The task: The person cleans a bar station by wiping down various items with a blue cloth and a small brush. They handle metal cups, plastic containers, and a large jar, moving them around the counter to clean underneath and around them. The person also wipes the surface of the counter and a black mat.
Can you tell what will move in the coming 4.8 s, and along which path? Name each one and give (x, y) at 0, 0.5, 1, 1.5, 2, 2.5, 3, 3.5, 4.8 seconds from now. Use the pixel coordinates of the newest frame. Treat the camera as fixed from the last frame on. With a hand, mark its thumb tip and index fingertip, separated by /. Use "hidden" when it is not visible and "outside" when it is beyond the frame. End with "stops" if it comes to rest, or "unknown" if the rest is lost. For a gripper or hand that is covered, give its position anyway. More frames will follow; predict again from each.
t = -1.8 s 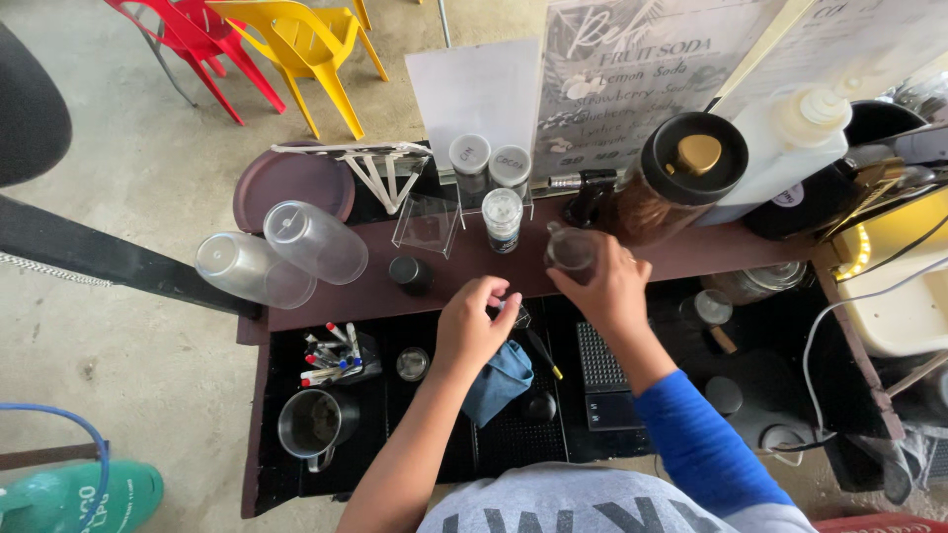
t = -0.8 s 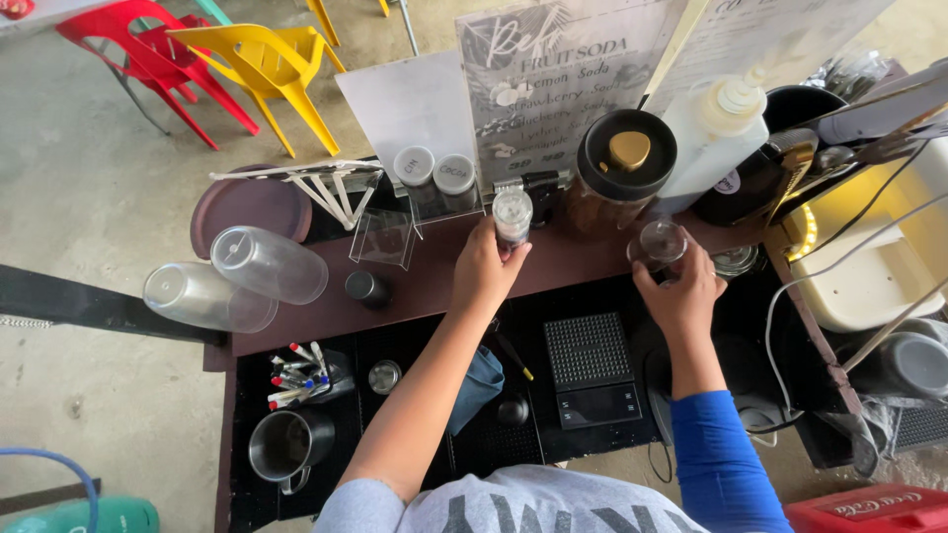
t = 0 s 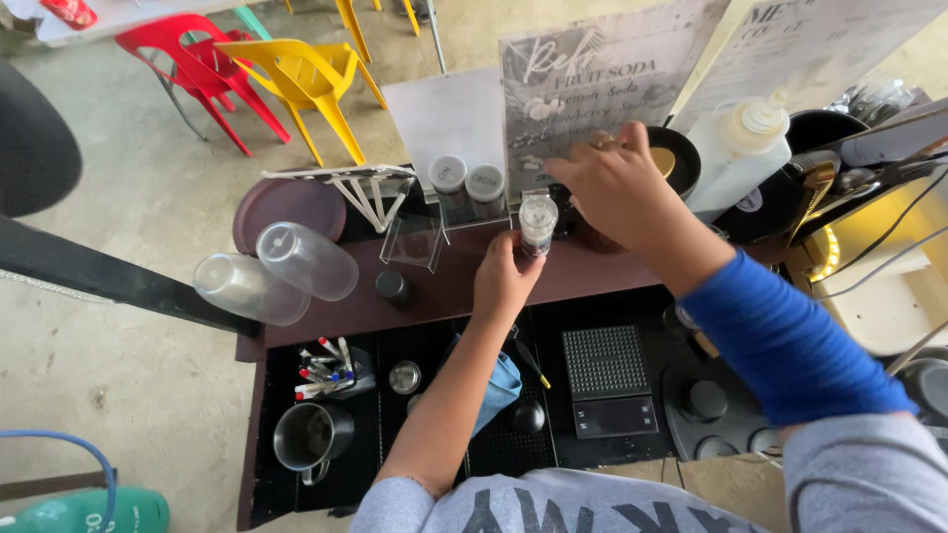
spray bottle with clear cap: (536, 225) (521, 232) (526, 209) (532, 196) stops
black coffee tamper: (530, 417) (530, 417) (530, 417) (530, 417) (530, 417) (530, 417) (586, 299) (589, 253) (761, 394)
dark cylindrical shaker: (394, 287) (394, 287) (394, 287) (394, 287) (394, 287) (394, 287) (394, 287) (394, 287) (647, 270)
left hand: (540, 255)/(519, 235) (533, 257)/(509, 236) (538, 239)/(509, 227) (538, 226)/(514, 220) (542, 224)/(519, 220) (429, 374)/(424, 375) (435, 432)/(420, 404) (424, 348)/(390, 322) (652, 286)/(636, 250)
right hand: (576, 196)/(555, 170) (564, 187)/(552, 187) (557, 223)/(570, 190) (589, 221)/(566, 171) (580, 230)/(553, 151) (530, 446)/(509, 389) (581, 300)/(604, 275) (568, 265)/(592, 257) (775, 416)/(804, 406)

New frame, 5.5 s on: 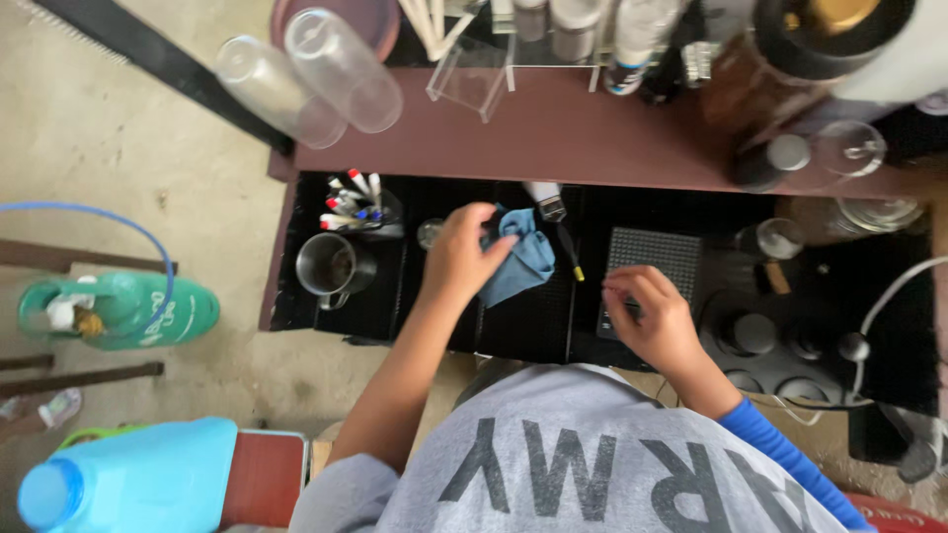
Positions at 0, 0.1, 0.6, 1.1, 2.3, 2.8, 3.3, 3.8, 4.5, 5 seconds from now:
round steel cap: (431, 234) (431, 234) (432, 230) (699, 155) hidden hidden (719, 139) stops
small steel disc with knob: (452, 265) (452, 265) (448, 266) (508, 216) hidden (656, 144) (671, 133) stops
steel mug with coins: (332, 265) (332, 265) (332, 265) (332, 265) (332, 265) (338, 252) (500, 154) (620, 91) (630, 74) (630, 74)
clear acrylic stand: (470, 78) (470, 78) (470, 78) (470, 78) (470, 78) (470, 78) (470, 78) (470, 78) (508, 115) (548, 91)
left hand: (513, 238)/(490, 208) (458, 260)/(441, 239) (450, 273)/(443, 259) (507, 224)/(500, 208) (395, 256)/(341, 227) (363, 269)/(345, 276) (511, 210)/(483, 205) (620, 155)/(597, 95) (495, 158)/(498, 81) (541, 138)/(531, 45)
right hand: (607, 292)/(611, 284) (552, 291)/(554, 283) (437, 244)/(426, 214) (689, 174)/(730, 130) (642, 147)/(630, 132) (647, 168)/(644, 134) (605, 299)/(604, 280) (622, 318)/(626, 300) (581, 286)/(584, 266) (586, 296)/(588, 278)

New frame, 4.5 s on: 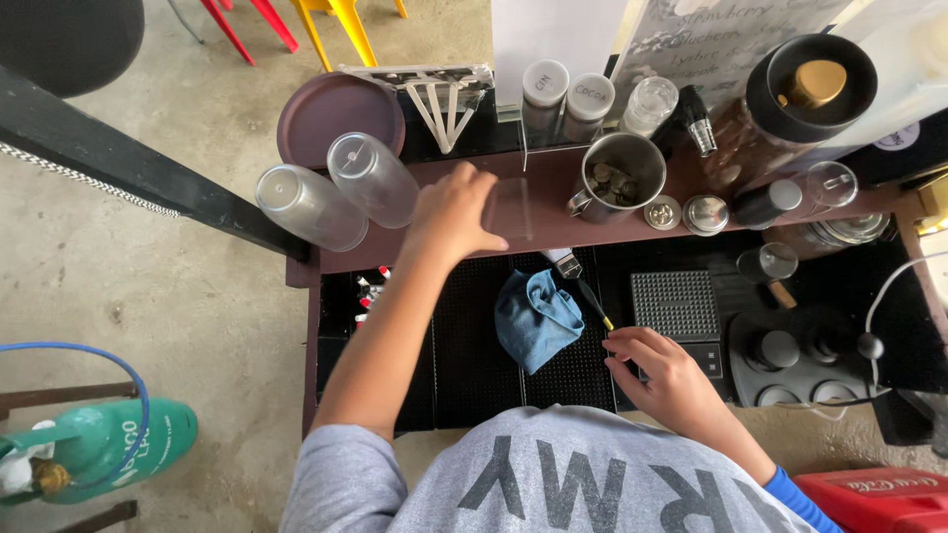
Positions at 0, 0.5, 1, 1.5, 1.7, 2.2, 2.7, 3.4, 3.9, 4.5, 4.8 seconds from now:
small clear glass cup: (824, 187) (824, 187) (824, 187) (824, 187) (824, 187) (818, 182) (829, 226) (525, 177) stops
clear acrylic stand: (504, 210) (537, 186) (532, 184) stops
black holder with markers: (372, 293) (372, 293) (372, 293) (372, 293) (372, 293) (372, 293) (372, 293) (372, 293) (387, 313) (394, 314) (454, 273)
left hand: (496, 251)/(489, 182) (538, 227)/(518, 150) (525, 232)/(505, 144) (524, 229)/(504, 148) (527, 237)/(505, 133) (529, 359)/(525, 318) (525, 357)/(522, 320) (408, 363)/(413, 361) (429, 326)/(371, 304) (434, 327)/(399, 303) (492, 299)/(453, 251)
right hand: (611, 365)/(610, 345) (616, 372)/(614, 355) (615, 378)/(613, 359) (619, 382)/(618, 362) (706, 312)/(709, 287) (809, 214)/(848, 176) (806, 240)/(880, 193) (518, 200)/(533, 152) (591, 179)/(622, 143) (691, 281)/(703, 248) (713, 282)/(725, 248)

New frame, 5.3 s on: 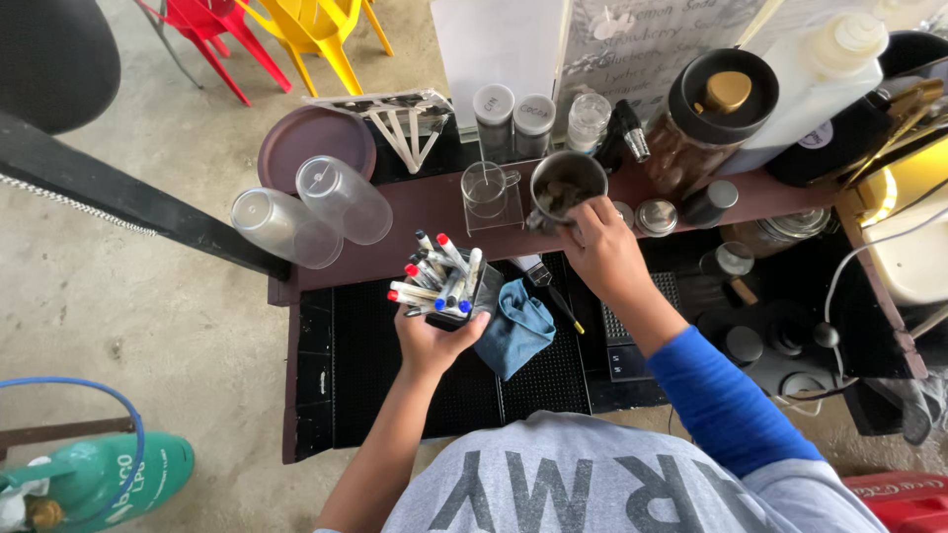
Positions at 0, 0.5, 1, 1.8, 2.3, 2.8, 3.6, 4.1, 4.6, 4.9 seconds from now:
small clear glass cup: (484, 190) (484, 190) (484, 190) (484, 190) (484, 190) (484, 190) (451, 205) (431, 207) (436, 200) (438, 193)
steel mug with coins: (567, 190) (691, 301) (704, 327) (470, 289) (420, 336) stops
clear acrylic stand: (493, 209) (493, 209) (493, 209) (493, 209) (493, 209) (493, 209) (462, 224) (443, 224) (448, 215) (449, 212)
black holder with markers: (446, 284) (554, 235) (568, 202) (568, 202) (562, 203) (619, 260) (611, 348) (596, 336) (589, 325) (575, 286)
left hand: (484, 313)/(460, 279) (583, 267)/(540, 213) (588, 258)/(520, 215) (478, 378)/(451, 259) (460, 375)/(398, 315) (463, 275)/(404, 216) (461, 251)/(443, 186) (444, 253)/(413, 181) (450, 243)/(416, 175) (454, 243)/(411, 167)
right hand: (561, 229)/(568, 212) (690, 348)/(705, 334) (698, 376)/(715, 361) (514, 329)/(509, 306) (583, 244)/(591, 225) (649, 304)/(647, 278) (638, 383)/(644, 370) (624, 369)/(627, 353) (618, 358)/(619, 342) (602, 322)/(603, 302)

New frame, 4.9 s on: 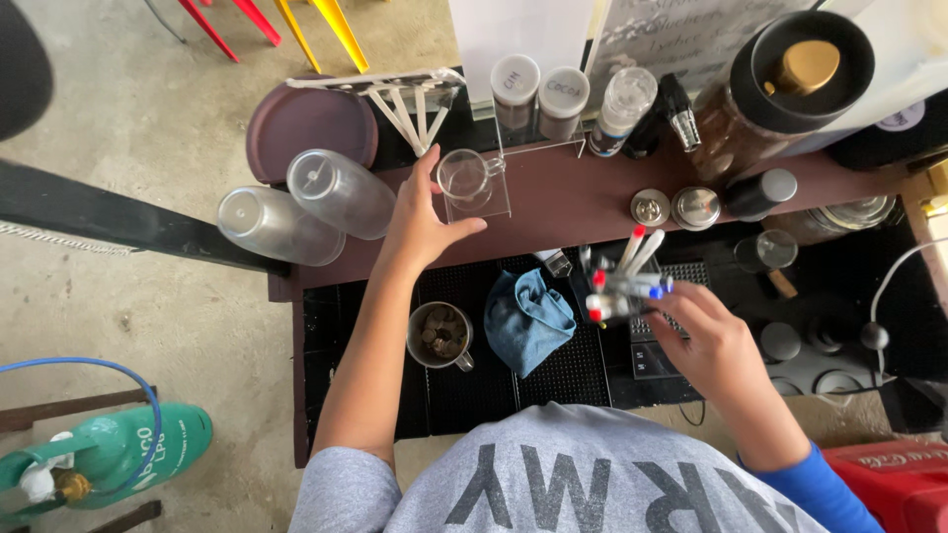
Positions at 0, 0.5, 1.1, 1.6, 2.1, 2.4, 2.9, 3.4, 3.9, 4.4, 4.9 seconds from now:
small clear glass cup: (464, 179) (464, 179) (464, 179) (464, 179) (464, 179) (464, 179) (464, 179) (464, 179) (464, 179) (462, 177) (494, 204)
small steel disc with knob: (649, 207) (649, 207) (649, 207) (660, 202) (826, 185) (820, 180) stops
steel mug with coins: (440, 335) (440, 335) (447, 338) (516, 320) (653, 231) (662, 202) (649, 197) (655, 182) (654, 180) (661, 186) (661, 186)
clear acrylic stand: (476, 195) (476, 195) (476, 195) (476, 195) (476, 195) (476, 195) (476, 195) (476, 195) (476, 195) (475, 196) (505, 219)
black holder with markers: (622, 281) (585, 194) (549, 181) (555, 175) (555, 175) (555, 175) (555, 175) (564, 173) (573, 167) (585, 178) (585, 178)
left hand: (482, 228)/(434, 146) (481, 321)/(427, 250) (464, 365)/(417, 308) (526, 358)/(486, 290) (665, 271)/(613, 200) (687, 241)/(625, 186) (551, 230)/(498, 195) (571, 206)/(527, 167) (577, 207)/(540, 168) (496, 225)/(438, 159) (519, 244)/(471, 180)
right hand: (649, 318)/(653, 298) (604, 232)/(608, 215) (575, 214)/(576, 181) (668, 208)/(676, 203) (850, 190)/(861, 194) (823, 219)/(839, 214) (671, 225)/(686, 235) (680, 214)/(693, 218) (676, 216)/(684, 215) (672, 289)/(682, 279) (656, 323)/(666, 306)

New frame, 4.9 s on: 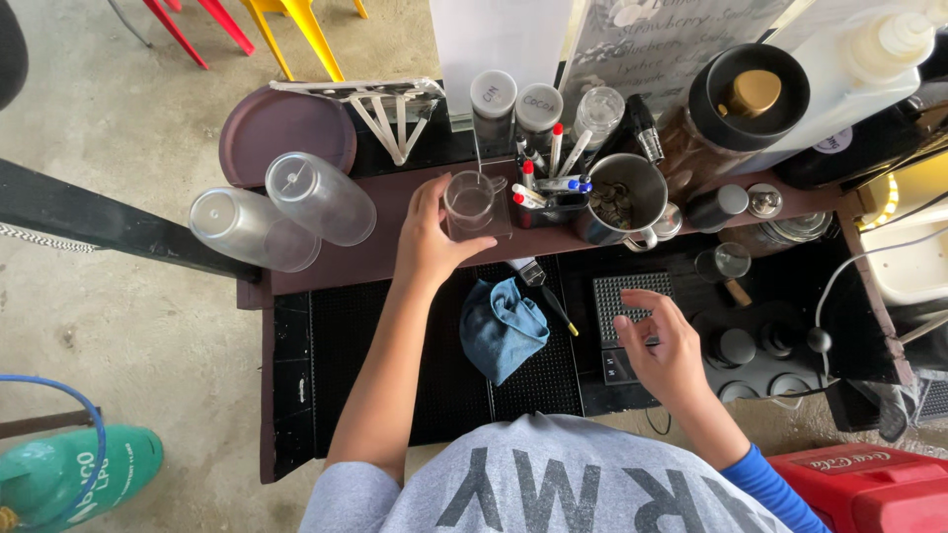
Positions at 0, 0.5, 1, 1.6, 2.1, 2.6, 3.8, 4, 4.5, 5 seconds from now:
small clear glass cup: (470, 200) (479, 187) (496, 174) stops
clear acrylic stand: (480, 216) (487, 204) (498, 194) stops
blue cloth: (502, 327) (502, 327) (502, 327) (462, 353) (475, 426) (564, 480) (746, 419) (760, 423) (728, 445) (698, 425)
small black-handled brush: (539, 284) (539, 284) (539, 284) (539, 263) (656, 260) (700, 493) outside outside outside outside
left hand: (492, 240)/(448, 175) (502, 228)/(456, 156) (479, 320)/(464, 289) (454, 370)/(441, 345) (470, 433)/(460, 412) (546, 487)/(538, 457) (715, 427)/(722, 401) (729, 430)/(740, 396) (692, 445)/(700, 414) (667, 422)/(657, 395)
right hand: (620, 319)/(629, 303) (621, 323)/(632, 304) (593, 339)/(597, 330) (558, 297)/(569, 282) (672, 279)/(685, 277) (729, 508)/(710, 485) outside outside outside outside

